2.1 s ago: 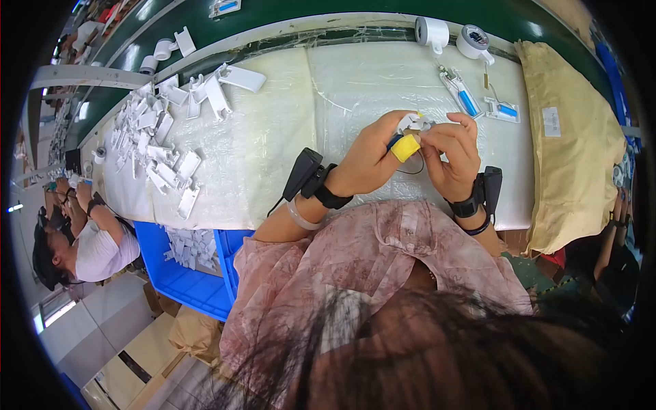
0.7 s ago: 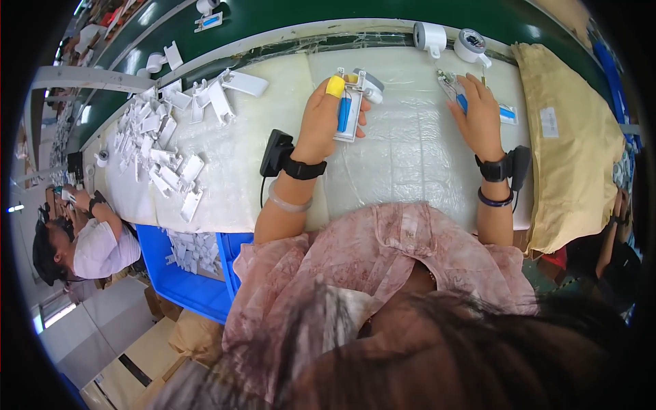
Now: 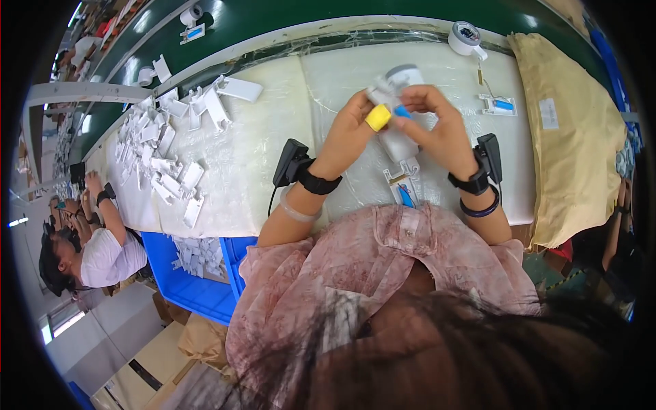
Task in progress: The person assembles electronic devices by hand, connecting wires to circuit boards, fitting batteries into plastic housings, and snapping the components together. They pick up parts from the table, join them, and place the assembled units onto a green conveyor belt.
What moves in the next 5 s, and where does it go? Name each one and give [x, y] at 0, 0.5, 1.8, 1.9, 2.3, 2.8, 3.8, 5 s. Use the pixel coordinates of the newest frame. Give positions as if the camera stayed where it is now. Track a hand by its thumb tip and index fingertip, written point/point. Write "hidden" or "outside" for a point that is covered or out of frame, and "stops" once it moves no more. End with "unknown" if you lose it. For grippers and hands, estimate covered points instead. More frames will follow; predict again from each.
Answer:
white handheld fan assembly with blue battery: [392, 97] [376, 133] [372, 116] [375, 116] [382, 113] [387, 116] [388, 121] [394, 125]
left hand: [379, 107]/[385, 90] [387, 135]/[394, 108] [373, 117]/[384, 99] [369, 105]/[382, 95] [378, 122]/[388, 101] [385, 134]/[399, 104] [387, 136]/[397, 107] [393, 138]/[400, 116]
right hand: [403, 118]/[406, 89] [404, 126]/[383, 94] [411, 118]/[409, 113] [412, 118]/[414, 116] [408, 124]/[406, 120] [412, 131]/[409, 126] stops

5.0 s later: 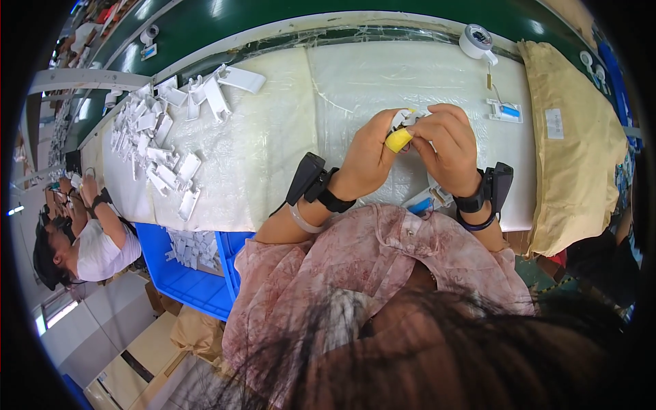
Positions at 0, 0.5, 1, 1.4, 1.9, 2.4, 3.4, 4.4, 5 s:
white handheld fan assembly with blue battery: [404, 125] [398, 123] [386, 106] [375, 91] stops
white handheld fan assembly with blue battery: [489, 80] [489, 80] [491, 81] [489, 81] [422, 107] [411, 143] [394, 134] [399, 124] [402, 126]
left hand: [398, 137]/[407, 116] [392, 123]/[405, 112] [367, 98]/[369, 82] [335, 91]/[324, 58] [406, 132]/[403, 88] [410, 147]/[422, 118] [391, 136]/[395, 115] [390, 139]/[398, 111] [399, 148]/[405, 109]
right hand: [415, 135]/[415, 129] [409, 136]/[411, 126] [510, 95]/[513, 93] [484, 103]/[494, 84] [437, 149]/[428, 89] [423, 141]/[414, 124] [417, 167]/[409, 160] [421, 144]/[423, 136] [427, 136]/[429, 130]

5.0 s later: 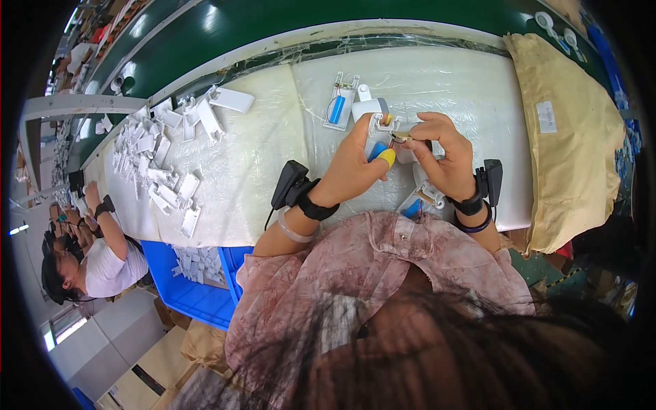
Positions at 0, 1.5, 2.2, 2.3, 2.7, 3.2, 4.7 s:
left hand: [386, 157]/[390, 118] [389, 154]/[392, 120] [382, 133]/[395, 120] [387, 135]/[395, 120] [391, 153]/[393, 117] stops

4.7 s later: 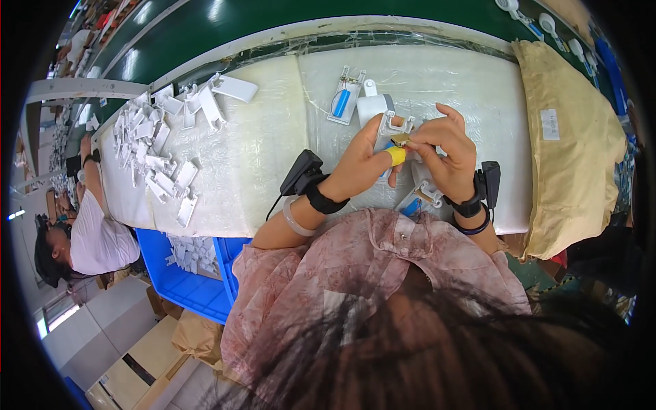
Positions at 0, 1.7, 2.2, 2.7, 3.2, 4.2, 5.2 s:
white handheld fan assembly with blue battery: [396, 137] [395, 139] [398, 137] [398, 138] [400, 138] [397, 139] [413, 27]
left hand: [396, 153]/[403, 121] [400, 157]/[403, 122] [398, 147]/[405, 118] [400, 146]/[407, 121] [401, 151]/[409, 127] [400, 152]/[411, 130] outside/[346, 2]
right hand: [413, 143]/[414, 140] [413, 144]/[412, 142] [415, 143]/[413, 141] [414, 143]/[413, 142] [416, 148]/[412, 142] [410, 150]/[412, 148] [438, 117]/[439, 111]

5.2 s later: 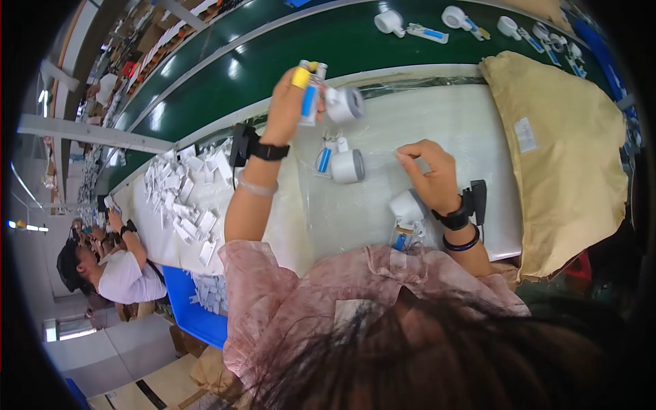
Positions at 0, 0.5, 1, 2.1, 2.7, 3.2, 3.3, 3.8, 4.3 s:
white handheld fan assembly with blue battery: [324, 98] [297, 54] [242, 80] stops
white handheld fan assembly with blue battery: [409, 29] [409, 29] [398, 24] [367, 35] [353, 38] [369, 81] [389, 115] [391, 159] [385, 150]
left hand: [303, 71]/[317, 70] [321, 62]/[323, 54] [430, 37]/[425, 31] [355, 51]/[345, 39] [346, 49]/[331, 43] [379, 73]/[370, 51] [394, 93]/[394, 70] [401, 127]/[408, 120] [395, 127]/[406, 114]
right hand: [403, 158]/[403, 153] [392, 166]/[392, 162] [400, 161]/[401, 158] [523, 198]/[485, 203] [482, 166]/[457, 177] [420, 128]/[419, 113] [419, 124]/[421, 99] [427, 161]/[418, 148] [419, 155]/[422, 151]

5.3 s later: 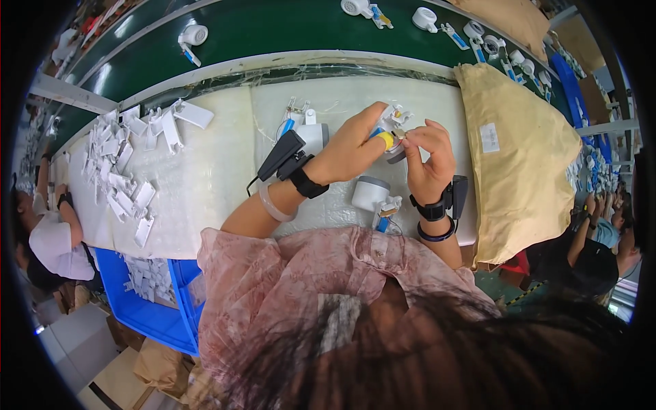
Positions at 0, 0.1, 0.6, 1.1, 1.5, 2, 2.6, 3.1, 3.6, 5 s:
white handheld fan assembly with blue battery: [394, 128] [395, 131] [397, 132] [399, 135] [400, 138] [389, 128] [239, 18] [213, 15] stops
white handheld fan assembly with blue battery: [367, 11] [367, 11] [367, 11] [367, 11] [367, 11] [367, 11] [332, 12] [336, 36] [349, 84] [357, 92]
left hand: [386, 139]/[393, 121] [388, 144]/[396, 125] [389, 146]/[398, 128] [398, 149]/[402, 127] [397, 148]/[402, 124] [381, 122]/[386, 117] [240, 9]/[240, 12] [299, 34]/[285, 8] [330, 74]/[325, 55] [335, 90]/[344, 66]

